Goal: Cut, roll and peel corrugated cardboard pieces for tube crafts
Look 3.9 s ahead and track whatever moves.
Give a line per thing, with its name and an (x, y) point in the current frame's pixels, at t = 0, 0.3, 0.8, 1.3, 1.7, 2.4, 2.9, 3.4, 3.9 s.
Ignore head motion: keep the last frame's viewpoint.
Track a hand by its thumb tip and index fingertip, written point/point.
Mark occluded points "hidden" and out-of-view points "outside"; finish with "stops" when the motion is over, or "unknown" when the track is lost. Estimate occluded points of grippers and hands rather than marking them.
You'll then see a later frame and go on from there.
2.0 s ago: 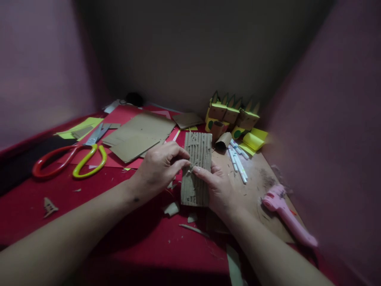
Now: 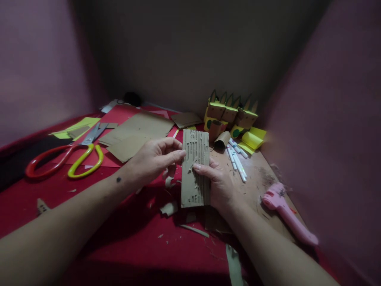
corrugated cardboard piece: (196, 168) (195, 168) (191, 160) (180, 143) (182, 141) (184, 141) (185, 141) (185, 139) (192, 140)
left hand: (186, 152)/(183, 155) (190, 160)/(183, 169) (190, 158)/(185, 166) (179, 144)/(171, 149) (188, 162)/(188, 160) (191, 163)/(190, 161) (189, 165)/(188, 161) (191, 164)/(190, 163) (194, 168)/(197, 168)
right hand: (194, 166)/(191, 156) (193, 165)/(190, 158) (187, 172)/(184, 165) (192, 171)/(187, 176) (196, 163)/(192, 171) (196, 165)/(190, 171) (192, 166)/(185, 174) (191, 165)/(187, 174) (195, 161)/(192, 160)

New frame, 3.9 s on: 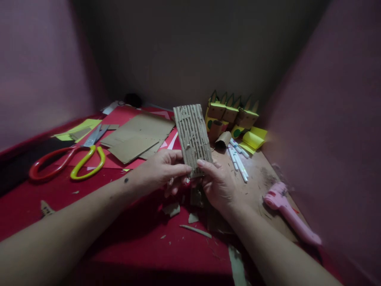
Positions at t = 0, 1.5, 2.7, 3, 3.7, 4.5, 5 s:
corrugated cardboard piece: (193, 141) (193, 160) (188, 169) (185, 172) (185, 177) (182, 162) (187, 148)
left hand: (195, 168)/(198, 168) (195, 160)/(195, 160) (194, 163)/(193, 169) (187, 147)/(189, 159) (187, 149)/(188, 161) (185, 155)/(190, 149) (198, 160)/(197, 163)
right hand: (197, 162)/(193, 160) (177, 174)/(170, 180) (177, 173)/(175, 190) (176, 176)/(170, 186) (180, 172)/(173, 179) (199, 158)/(196, 158) (199, 162)/(192, 157)

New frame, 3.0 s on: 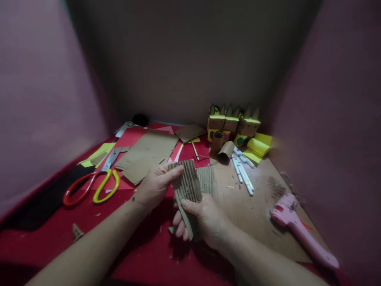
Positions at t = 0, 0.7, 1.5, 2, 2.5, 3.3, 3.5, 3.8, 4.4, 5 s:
corrugated cardboard piece: (188, 193) (188, 200) (183, 186) (188, 172) (196, 184) (196, 185) (193, 183) (188, 179) (184, 170) (183, 171)
left hand: (188, 171)/(191, 180) (188, 172)/(190, 182) (186, 180)/(191, 171) (198, 184)/(198, 184) (197, 179)/(196, 183) (195, 177)/(193, 182) (190, 174)/(188, 179) (192, 177)/(194, 179) (195, 179)/(196, 185) (195, 178)/(195, 185)
right hand: (180, 199)/(176, 207) (183, 195)/(178, 200) (198, 182)/(196, 181) (199, 184)/(193, 179) (197, 183)/(194, 184) (197, 182)/(195, 184) (199, 180)/(199, 182) (199, 180)/(200, 181) (198, 185)/(193, 180) (198, 184)/(194, 180)

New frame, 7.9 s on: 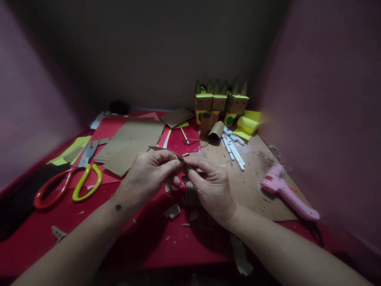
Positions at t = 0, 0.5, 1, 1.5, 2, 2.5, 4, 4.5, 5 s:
corrugated cardboard piece: (171, 156) (177, 163) (176, 165) (177, 166) (182, 170) (175, 172) (177, 179) (179, 178) (173, 191)
left hand: (185, 162)/(185, 170) (177, 168)/(176, 172) (179, 158)/(174, 169) (176, 160)/(179, 158) (179, 165)/(175, 171) (169, 155)/(170, 157) (175, 161)/(176, 166) (179, 167)/(182, 168) (181, 173)/(181, 178)
right hand: (188, 170)/(179, 163) (185, 172)/(175, 165) (187, 162)/(187, 161) (188, 161)/(190, 158) (186, 165)/(186, 161) (189, 164)/(189, 160) (190, 168)/(187, 159) (190, 165)/(189, 157) (189, 168)/(186, 158)

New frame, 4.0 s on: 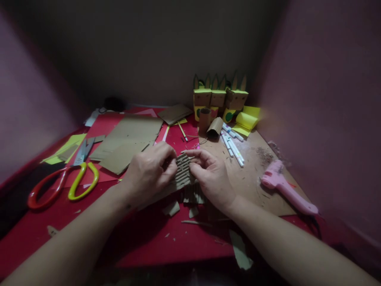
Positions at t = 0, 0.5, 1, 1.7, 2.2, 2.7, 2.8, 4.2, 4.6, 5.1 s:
corrugated cardboard piece: (176, 176) (177, 176) (171, 188) (166, 197) (165, 188) (174, 163) (166, 159) (173, 171) (173, 171) (178, 178)
left hand: (173, 158)/(174, 163) (177, 164)/(180, 165) (179, 170)/(179, 175) unknown
right hand: (189, 165)/(185, 156) (189, 162)/(187, 154) (188, 164)/(184, 155) (187, 167)/(183, 156) (191, 163)/(188, 152) (193, 154)/(193, 147) (194, 153)/(195, 146) (190, 153)/(189, 156) (195, 146)/(195, 155) (190, 152)/(192, 165)

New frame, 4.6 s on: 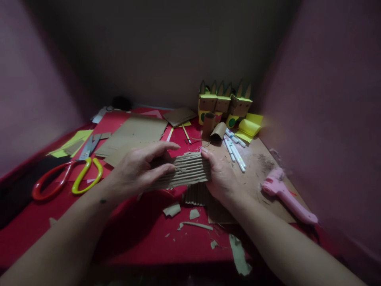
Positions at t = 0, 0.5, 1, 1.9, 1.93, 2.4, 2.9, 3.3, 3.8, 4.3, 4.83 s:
corrugated cardboard piece: (177, 171) (182, 178) (176, 186) (169, 195) (169, 195) (169, 185) (165, 175) (165, 188) (171, 198) (166, 210) (169, 188)
left hand: (173, 163)/(178, 150) (186, 164)/(188, 165) (182, 164)/(180, 171) (178, 167)/(175, 176) (177, 167)/(175, 176) (166, 153)/(165, 163) (141, 127)/(146, 138) (139, 131)/(141, 131) (179, 170)/(179, 173) (173, 161)/(172, 164) unknown
right hand: (200, 148)/(199, 157) (195, 154)/(197, 167) (190, 157)/(189, 170) (180, 172)/(183, 177) (180, 172)/(183, 177) (187, 165)/(190, 169) (192, 161)/(193, 163) (185, 167)/(187, 168) (190, 172)/(191, 175) (187, 179)/(185, 185) (191, 165)/(192, 166)

